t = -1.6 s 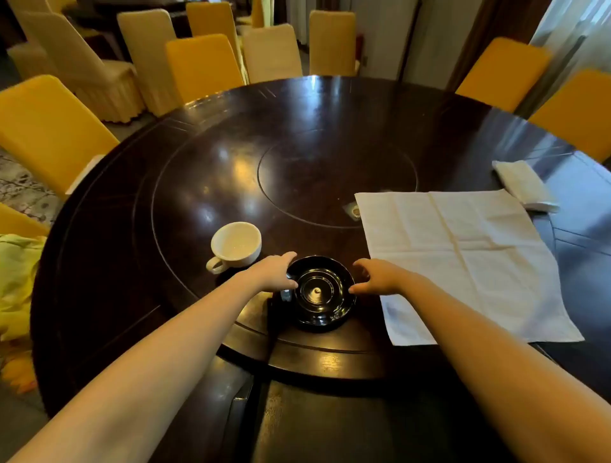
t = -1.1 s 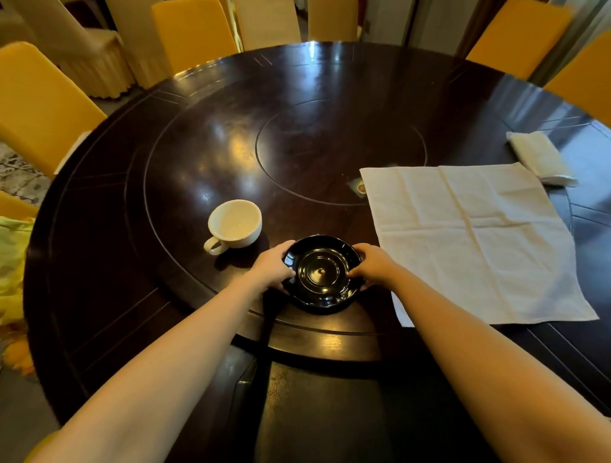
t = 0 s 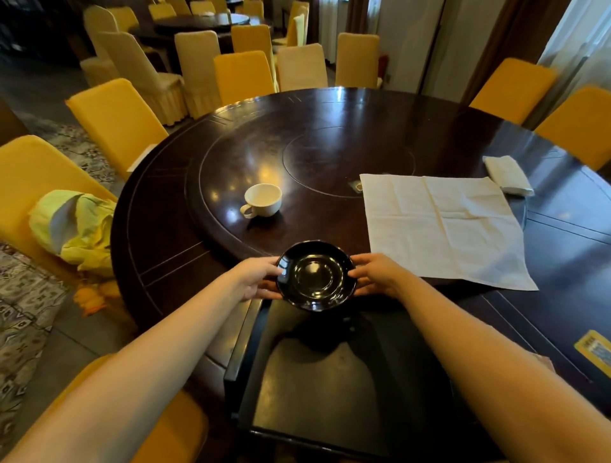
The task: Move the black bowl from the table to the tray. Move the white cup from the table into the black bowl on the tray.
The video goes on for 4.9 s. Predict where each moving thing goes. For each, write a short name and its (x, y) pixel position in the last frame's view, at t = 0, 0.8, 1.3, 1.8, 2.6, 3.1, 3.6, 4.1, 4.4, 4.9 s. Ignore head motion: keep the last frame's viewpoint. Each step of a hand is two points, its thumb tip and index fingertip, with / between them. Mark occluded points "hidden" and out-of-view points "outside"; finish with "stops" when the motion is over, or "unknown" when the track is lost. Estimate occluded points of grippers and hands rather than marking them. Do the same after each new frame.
black bowl: (316, 275) (308, 337) stops
white cup: (263, 200) (263, 200) (263, 200) (263, 200) (263, 200) (263, 200) (264, 199) (269, 196) (281, 198) (304, 257)
left hand: (283, 276)/(294, 262) (278, 341)/(279, 322) (272, 333)/(280, 326) (274, 300)/(274, 292) (248, 229)/(248, 225) (257, 218)/(253, 193) (264, 216)/(255, 191) (268, 216)/(260, 188) (278, 223)/(269, 187) (304, 293)/(292, 236)
right hand: (351, 276)/(342, 261) (340, 330)/(336, 317) (335, 326)/(332, 315) (338, 315)/(338, 295) (301, 225)/(299, 214) (285, 214)/(285, 189) (272, 215)/(272, 191) (278, 214)/(278, 188) (291, 220)/(290, 186) (315, 285)/(317, 236)

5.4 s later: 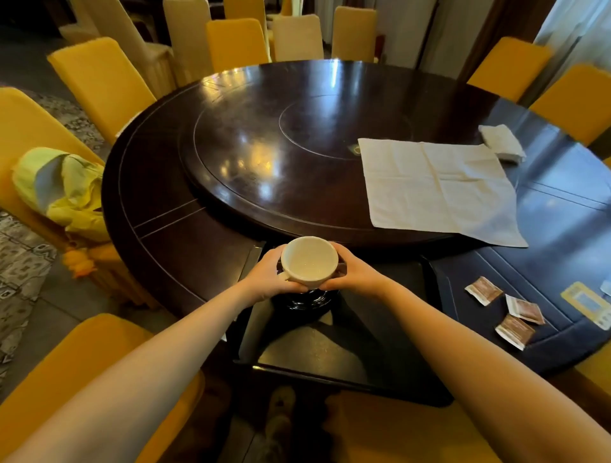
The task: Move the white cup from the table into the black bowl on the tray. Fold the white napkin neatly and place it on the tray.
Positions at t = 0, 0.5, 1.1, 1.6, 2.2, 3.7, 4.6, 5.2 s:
white cloth napkin: (439, 183) (439, 183) (439, 183) (439, 183) (439, 183) (421, 197) (395, 205) (391, 192)
left hand: (309, 291)/(303, 248) (303, 291)/(294, 251) (266, 255)/(272, 235) (357, 236)/(357, 231) (399, 213)/(400, 204) (382, 229)/(385, 217) (338, 216)/(339, 222) (323, 180)/(334, 185)
right hand: (319, 287)/(318, 246) (312, 290)/(316, 252) (345, 266)/(351, 243) (424, 243)/(425, 244) (430, 212)/(430, 206) (409, 217)/(399, 218) (449, 235)/(447, 242) (471, 195)/(468, 200)

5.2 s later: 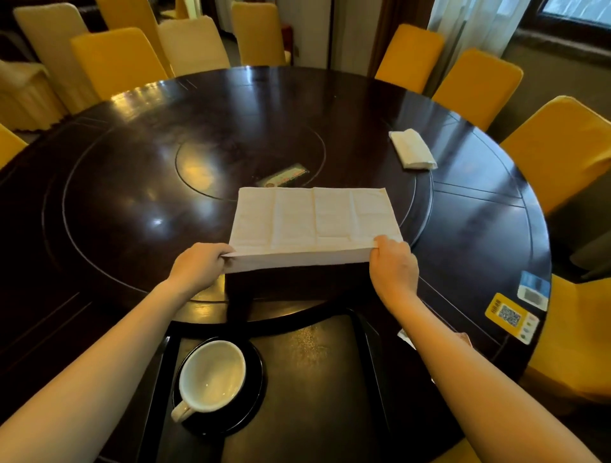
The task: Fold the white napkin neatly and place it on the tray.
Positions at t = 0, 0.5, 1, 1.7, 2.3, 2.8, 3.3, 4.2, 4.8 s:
white cloth napkin: (311, 229) (306, 225) (294, 194) (241, 127) (222, 168) (239, 225) (241, 231) (237, 239) (237, 241)
left hand: (217, 257)/(235, 255) (238, 216)/(239, 222) (177, 147)/(182, 163) outside outside (130, 128)/(137, 130) (151, 177)/(155, 176) (155, 287)/(157, 277) (153, 290)/(156, 280)
right hand: (381, 245)/(379, 249) (387, 183)/(387, 198) (390, 129)/(388, 142) (363, 23)/(358, 26) (338, 20)/(333, 25) (280, 110)/(285, 120) (281, 150)/(282, 152) (308, 255)/(302, 244) (310, 263)/(302, 252)

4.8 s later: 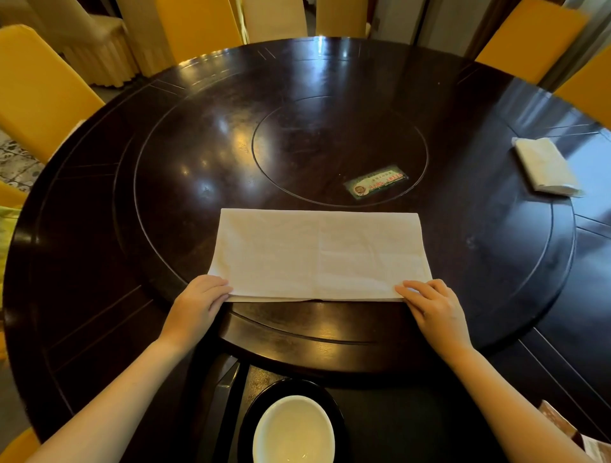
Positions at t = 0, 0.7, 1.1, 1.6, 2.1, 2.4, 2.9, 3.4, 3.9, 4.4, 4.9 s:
left hand: (223, 303)/(228, 291) (220, 309)/(223, 296) (220, 307)/(224, 296) (220, 308)/(223, 295) (218, 307)/(222, 295) (219, 306)/(222, 294) (280, 255)/(276, 237) (285, 253)/(274, 231) (277, 241)/(267, 217) (275, 225)/(262, 206) (305, 224)/(300, 204)
right hand: (410, 304)/(403, 288) (435, 297)/(432, 282) (444, 306)/(431, 288) (435, 298)/(440, 300) (440, 291)/(438, 300) (446, 301)/(443, 309) (390, 262)/(404, 247) (331, 259)/(338, 235) (349, 236)/(359, 216) (363, 225)/(366, 207) (308, 223)/(310, 204)

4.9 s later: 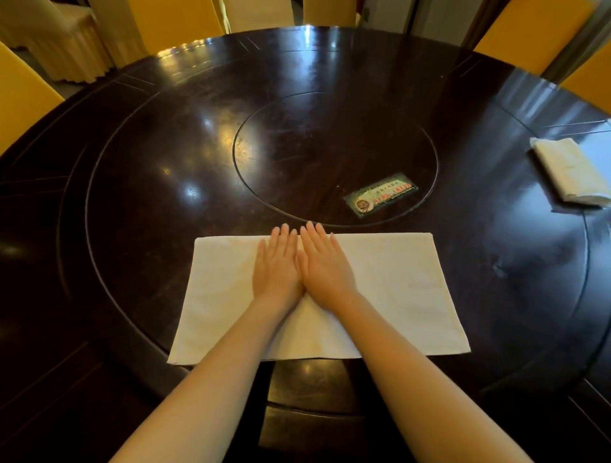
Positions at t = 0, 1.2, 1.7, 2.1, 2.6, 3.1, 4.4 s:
white cloth napkin: (316, 294) (319, 295) (321, 319) stops
left hand: (299, 250)/(292, 225) (201, 242)/(202, 246) (176, 315)/(180, 313) (170, 372)/(177, 366) (156, 383)/(170, 361) (164, 374)/(170, 361) (171, 370)/(189, 349)
right hand: (303, 249)/(304, 225) (432, 237)/(429, 239) (464, 305)/(467, 304) (464, 350)/(466, 347) (456, 357)/(462, 352) (457, 353)/(464, 349) (463, 356)/(463, 344)

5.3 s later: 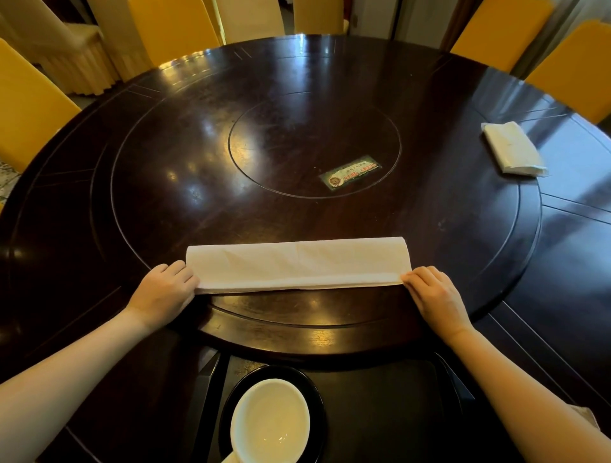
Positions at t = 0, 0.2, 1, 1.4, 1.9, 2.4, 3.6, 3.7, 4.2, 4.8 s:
left hand: (181, 297)/(184, 292) (177, 296)/(184, 290) (267, 248)/(265, 237) (302, 268)/(297, 239) (297, 265)/(293, 236) (251, 260)/(237, 234) (280, 257)/(274, 236) (275, 258)/(266, 236) (240, 260)/(219, 238) (296, 288)/(307, 281)
right hand: (408, 289)/(406, 279) (408, 289)/(407, 279) (408, 291)/(406, 281) (409, 289)/(407, 281) (299, 254)/(305, 236) (339, 257)/(354, 234) (284, 253)/(289, 233) (291, 254)/(297, 233) (360, 250)/(373, 230) (398, 262)/(410, 255)

